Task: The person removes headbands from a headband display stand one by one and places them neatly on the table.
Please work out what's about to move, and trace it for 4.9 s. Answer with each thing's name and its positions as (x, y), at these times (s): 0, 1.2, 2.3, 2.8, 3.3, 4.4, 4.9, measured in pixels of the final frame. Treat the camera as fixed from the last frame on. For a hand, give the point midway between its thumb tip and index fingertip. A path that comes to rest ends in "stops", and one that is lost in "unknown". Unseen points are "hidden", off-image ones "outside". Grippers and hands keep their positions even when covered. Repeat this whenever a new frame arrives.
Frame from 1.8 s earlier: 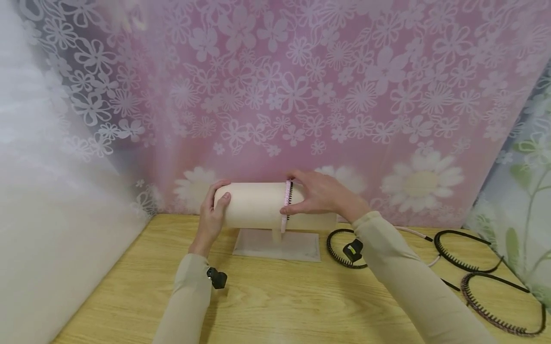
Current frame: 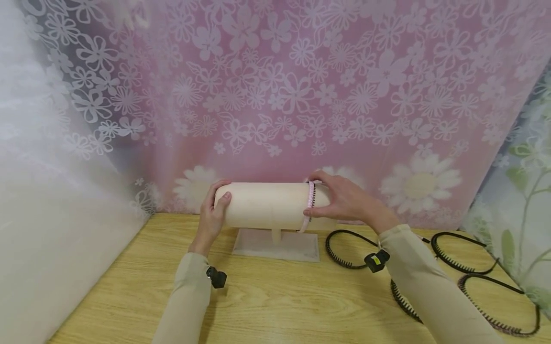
pink toothed headband: (311, 200) (318, 199) (323, 200) (327, 200) stops
right hand: (311, 197) (319, 197) (323, 197) (326, 198) (327, 198) (333, 197) (341, 206)

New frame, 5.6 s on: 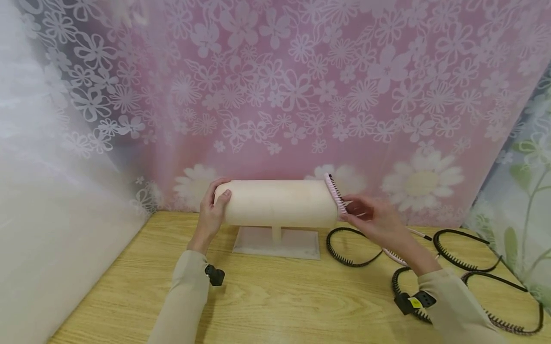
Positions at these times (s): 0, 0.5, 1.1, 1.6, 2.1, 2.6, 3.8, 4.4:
pink toothed headband: (335, 194) (347, 201) (347, 236) (341, 261) (334, 285) (330, 294) (335, 290) (335, 289)
right hand: (346, 209) (359, 220) (362, 255) (356, 281) (352, 304) (348, 312) (349, 307) (349, 306)

